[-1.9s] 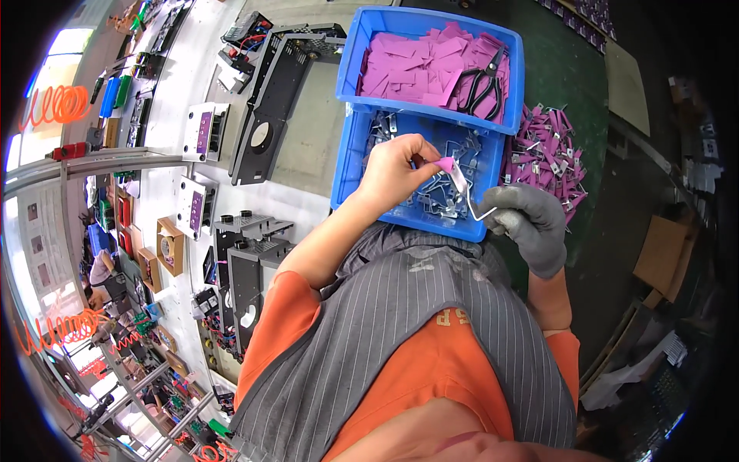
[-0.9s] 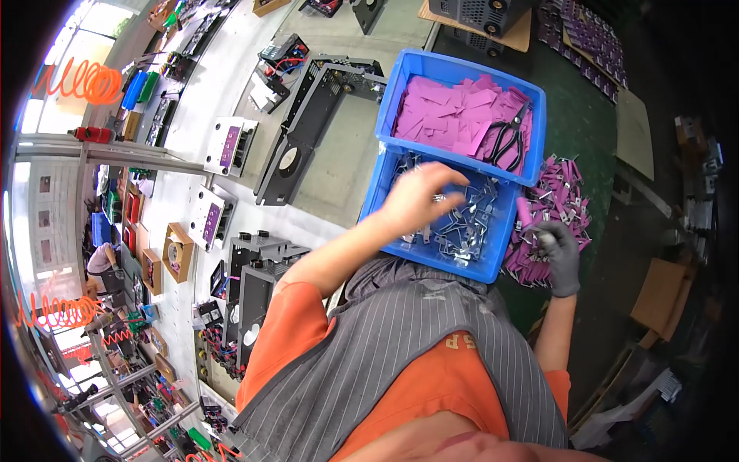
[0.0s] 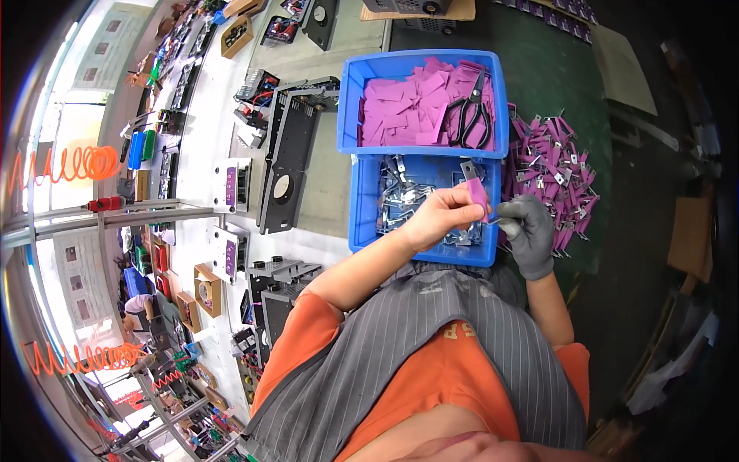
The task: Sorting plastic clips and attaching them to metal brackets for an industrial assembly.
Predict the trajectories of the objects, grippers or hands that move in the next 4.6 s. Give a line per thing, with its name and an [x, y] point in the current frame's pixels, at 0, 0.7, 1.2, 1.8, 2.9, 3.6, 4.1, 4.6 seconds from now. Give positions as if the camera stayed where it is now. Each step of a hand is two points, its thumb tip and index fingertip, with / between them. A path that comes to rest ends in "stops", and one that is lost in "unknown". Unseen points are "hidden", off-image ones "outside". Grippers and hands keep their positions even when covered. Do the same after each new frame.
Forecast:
pink plastic sleeve: hidden hidden [415, 102] [387, 199] [429, 253] hidden hidden hidden
bent metal bracket: hidden hidden hidden [445, 194] [448, 249] hidden hidden hidden
left hand: [482, 208]/[488, 209] [446, 85]/[436, 78] [404, 89]/[422, 91] [392, 207]/[392, 200] [433, 259]/[433, 250] [497, 292]/[499, 282] [434, 347]/[422, 342] [395, 422]/[389, 427]
right hand: [501, 227]/[506, 211] [501, 209]/[501, 197] [457, 217]/[457, 207] [455, 203]/[454, 198] [465, 258]/[454, 239] [504, 283]/[502, 275] [516, 133]/[514, 116] [365, 316]/[360, 310]

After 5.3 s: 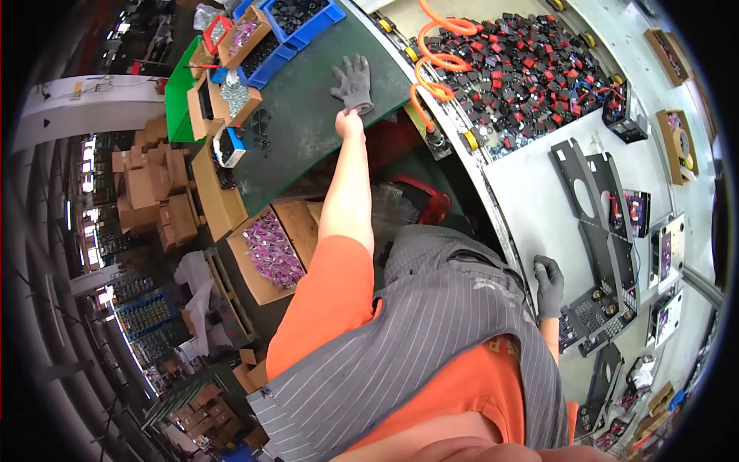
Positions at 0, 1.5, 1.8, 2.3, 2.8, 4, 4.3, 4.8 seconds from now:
gray work glove: [353, 85] [355, 107] [291, 108] [299, 122] [285, 129] [302, 152] [299, 131] [298, 122]
left hand: [357, 106]/[351, 107] [368, 128]/[368, 131] [316, 124]/[319, 124] [320, 142]/[321, 136] [286, 127]/[295, 120] [331, 145]/[335, 135] [300, 111]/[316, 98] [298, 97]/[321, 88]
right hand: [540, 266]/[537, 259] [373, 136]/[372, 120] [314, 118]/[319, 112] [322, 136]/[330, 122] [312, 122]/[310, 121] [312, 170]/[318, 168] [312, 148]/[318, 140] [307, 148]/[311, 142]

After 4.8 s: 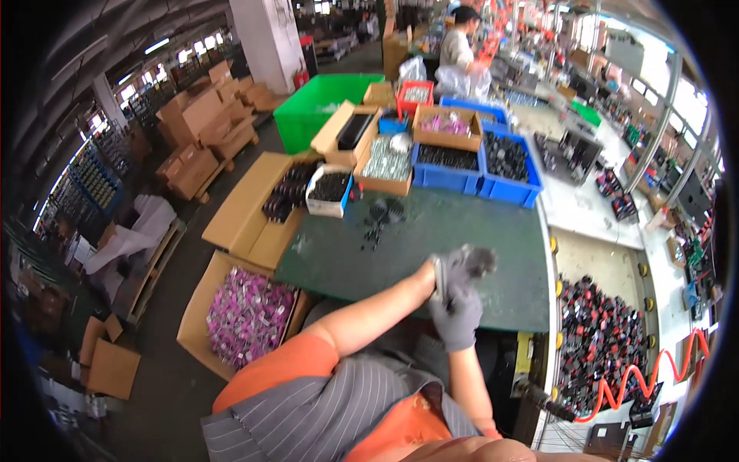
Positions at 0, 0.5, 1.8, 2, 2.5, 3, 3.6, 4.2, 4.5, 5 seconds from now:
gray work glove: [462, 269] [478, 247] hidden hidden hidden hidden hidden hidden hidden hidden
left hand: [470, 241]/[493, 256] [453, 206]/[513, 230] [443, 241]/[464, 281] [440, 269]/[457, 336] [418, 269]/[442, 295] [372, 240]/[373, 216] [390, 222]/[396, 204] [441, 283]/[463, 266] [466, 301]/[482, 287] [470, 302]/[486, 288]
right hand: [436, 298]/[449, 299] [457, 278]/[469, 283] [423, 317]/[421, 309] [433, 317]/[422, 312] [401, 294]/[406, 281] [366, 246]/[379, 223] [441, 277]/[456, 257] unknown

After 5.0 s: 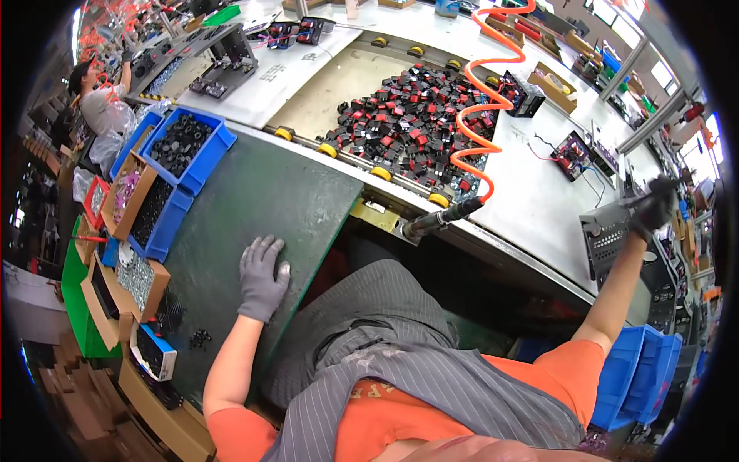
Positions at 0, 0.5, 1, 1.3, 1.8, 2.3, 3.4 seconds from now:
dark metal chassis panel with round hole: [624, 219] [501, 291] [259, 274] [252, 263] [227, 284] [227, 274] [212, 275]
dark metal chassis panel with round hole: [641, 213] hidden hidden hidden [275, 219] [255, 222] [216, 235]
left hand: [288, 265]/[281, 241] [442, 326]/[460, 253] [262, 304]/[272, 285] [269, 298]/[271, 284] [269, 335]/[226, 322] [301, 336]/[262, 304] [252, 314]/[238, 299]
right hand: [663, 192]/[665, 179] [527, 251]/[510, 229] [336, 249]/[327, 234] [328, 264]/[320, 251] [346, 207]/[341, 197] [309, 233]/[311, 209] [199, 139]/[191, 136]

